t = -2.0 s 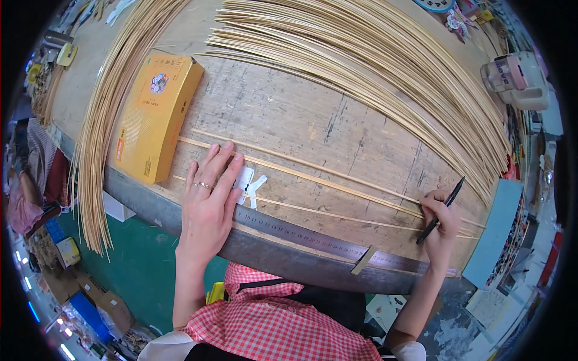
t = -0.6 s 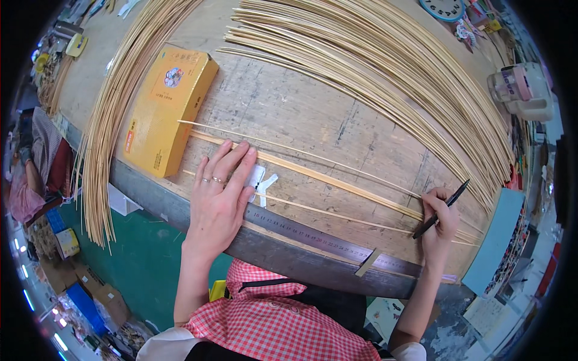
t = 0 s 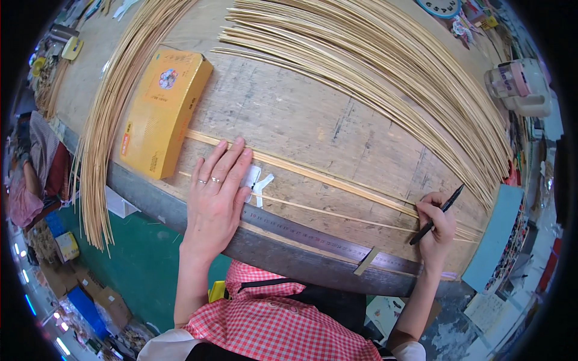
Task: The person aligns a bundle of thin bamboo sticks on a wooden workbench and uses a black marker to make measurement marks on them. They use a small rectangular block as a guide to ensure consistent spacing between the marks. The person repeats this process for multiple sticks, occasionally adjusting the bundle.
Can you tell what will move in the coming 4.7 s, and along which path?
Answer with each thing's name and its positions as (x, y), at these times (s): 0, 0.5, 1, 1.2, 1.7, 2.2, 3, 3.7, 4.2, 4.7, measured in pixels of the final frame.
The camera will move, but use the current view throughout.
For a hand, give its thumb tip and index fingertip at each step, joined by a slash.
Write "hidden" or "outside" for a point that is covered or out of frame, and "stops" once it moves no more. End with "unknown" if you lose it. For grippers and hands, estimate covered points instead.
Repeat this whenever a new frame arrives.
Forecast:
black marker: (437, 215) (443, 151) (447, 166) (442, 184) (427, 204) (435, 158) (432, 198) (438, 144) (439, 175) (428, 196)
thin bamboo stick: hidden hidden hidden (353, 147) (337, 172) hidden hidden hidden hidden hidden
thin bamboo stick: hidden hidden hidden hidden hidden (352, 93) (352, 93) (358, 95) (339, 135) (337, 165)
right hand: (419, 210)/(421, 205) (426, 149)/(431, 144) (432, 162)/(434, 157) (427, 187)/(425, 171) (416, 212)/(410, 192) (420, 155)/(424, 146) (419, 206)/(418, 196) (429, 143)/(432, 136) (427, 181)/(422, 163) (416, 202)/(409, 185)

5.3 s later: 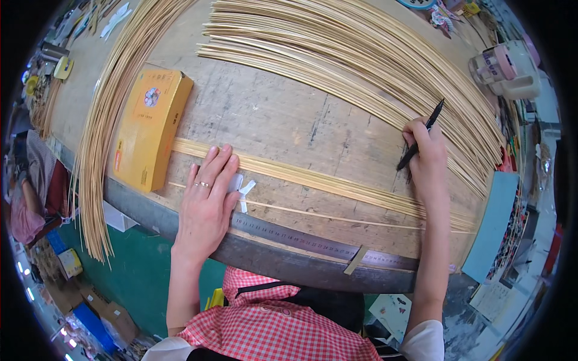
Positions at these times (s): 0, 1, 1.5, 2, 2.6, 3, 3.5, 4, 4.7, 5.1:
black marker: (421, 135) (418, 192) (426, 139) (430, 178) (432, 193) (439, 170) (429, 137) (435, 182) (432, 172) (430, 138)
thin bamboo stick: (343, 97) (321, 173) hidden hidden hidden hidden hidden hidden hidden hidden
thin bamboo stick: hidden hidden (347, 101) (337, 134) (322, 170) hidden hidden hidden hidden hidden
thin bamboo stick: hidden hidden hidden hidden hidden hidden (340, 95) (328, 146) hidden hidden
right hand: (410, 139)/(411, 132) (407, 199)/(405, 192) (417, 144)/(418, 134) (418, 179)/(417, 174) (415, 195)/(415, 190) (419, 170)/(421, 162) (422, 142)/(422, 137) (425, 188)/(417, 172) (414, 172)/(415, 164) (418, 140)/(420, 136)

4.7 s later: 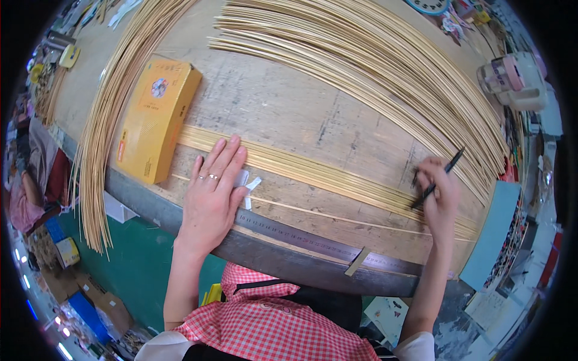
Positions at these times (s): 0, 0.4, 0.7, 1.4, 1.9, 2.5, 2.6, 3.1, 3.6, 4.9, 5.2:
black marker: (438, 179) (437, 145) (437, 149) (436, 184) (432, 192) (337, 208) (334, 208) (334, 208) (420, 127) (411, 181) (424, 134)
flat row of bamboo sticks: (325, 176) (325, 176) (325, 176) (325, 176) (325, 176) (310, 168) (310, 169) (309, 170) (327, 176) stops
thin bamboo stick: hidden (362, 99) (361, 101) (332, 152) (325, 157) hidden hidden hidden hidden hidden hidden
thin bamboo stick: hidden hidden hidden hidden hidden hidden hidden hidden (358, 95) (333, 166) hidden
right hand: (420, 178)/(422, 169) (426, 146)/(428, 142) (432, 153)/(431, 146) (425, 187)/(426, 186) (421, 198)/(423, 192) (326, 220)/(309, 189) (325, 219)/(310, 189) (325, 218)/(311, 190) (407, 126)/(408, 119) (397, 185)/(395, 174) (412, 138)/(413, 131)

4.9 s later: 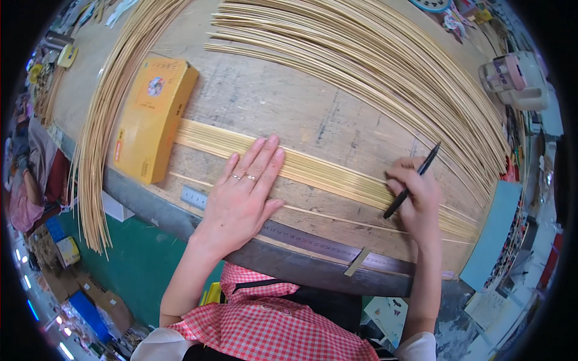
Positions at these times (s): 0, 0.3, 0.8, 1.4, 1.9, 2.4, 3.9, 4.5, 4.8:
black marker: (413, 180) (426, 132) (429, 175) (423, 187) (434, 129) (448, 151) (432, 170) (423, 179) (433, 128)
thin bamboo stick: (348, 91) (357, 97) (344, 147) (333, 162) hidden hidden hidden hidden hidden
thin bamboo stick: hidden hidden hidden hidden (348, 92) (343, 102) hidden hidden hidden
thin bamboo stick: hidden hidden hidden hidden hidden (347, 89) (352, 139) (341, 159) hidden
right hand: (398, 184)/(396, 172) (414, 136)/(415, 129) (416, 180)/(412, 171) (410, 189)/(406, 181) (422, 132)/(423, 126) (430, 151)/(432, 143) (419, 179)/(413, 165) (412, 189)/(405, 176) (418, 127)/(421, 124)

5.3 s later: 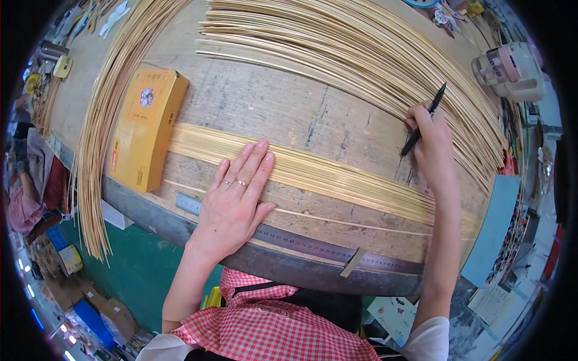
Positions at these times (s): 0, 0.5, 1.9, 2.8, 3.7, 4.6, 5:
black marker: (424, 120) (422, 173) (345, 197) (423, 145) (411, 209) (401, 251) (436, 256)
small rectangular wooden block: (353, 263) (353, 263) (353, 263) (353, 263) (353, 263) (395, 251) (410, 245)
thin bamboo stick: (348, 86) (331, 148) hidden hidden hidden hidden hidden
thin bamboo stick: hidden (345, 91) (345, 91) (338, 100) (343, 158) hidden hidden
left hand: (270, 208)/(271, 154) (271, 206)/(271, 153) (281, 212)/(280, 151) (296, 212)/(298, 149) (289, 206)/(294, 146) (283, 196)/(281, 143) (282, 199)/(287, 142)
right hand: (418, 126)/(415, 120) (412, 184)/(402, 166) (339, 207)/(317, 182) (410, 147)/(412, 142) (389, 216)/(389, 206) (392, 256)/(395, 243) (418, 251)/(423, 244)

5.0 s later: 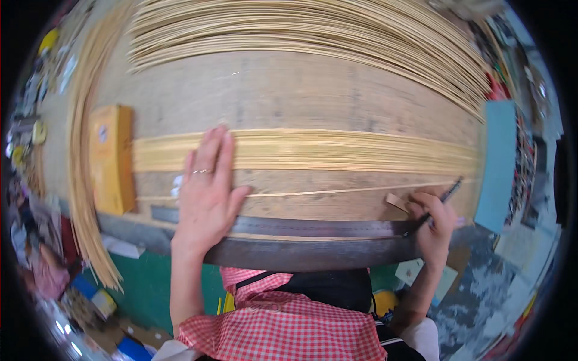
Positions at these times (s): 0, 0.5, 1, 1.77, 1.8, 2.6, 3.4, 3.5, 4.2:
black marker: (433, 207) (382, 184) (382, 182) (361, 190) (350, 190) (290, 162) (343, 172) (413, 189) (477, 175)
thin bamboo reference stick: (312, 192) (315, 176) (307, 164) (284, 179) (284, 179) hidden hidden hidden hidden
flat row of bamboo sticks: (312, 150) (312, 150) (312, 150) (312, 150) (312, 150) (261, 148) (290, 152) (315, 152) (380, 155)
left hand: (244, 189)/(227, 133) (258, 192)/(233, 136) (263, 191)/(235, 135) (256, 194)/(232, 134) (256, 194)/(232, 134) unknown
right hand: (412, 206)/(414, 197) (374, 196)/(363, 182) (376, 198)/(360, 182) (344, 194)/(333, 177) (333, 196)/(321, 178) (275, 177)/(265, 158) (310, 185)/(308, 158) (371, 188)/(384, 167) (468, 177)/(472, 166)

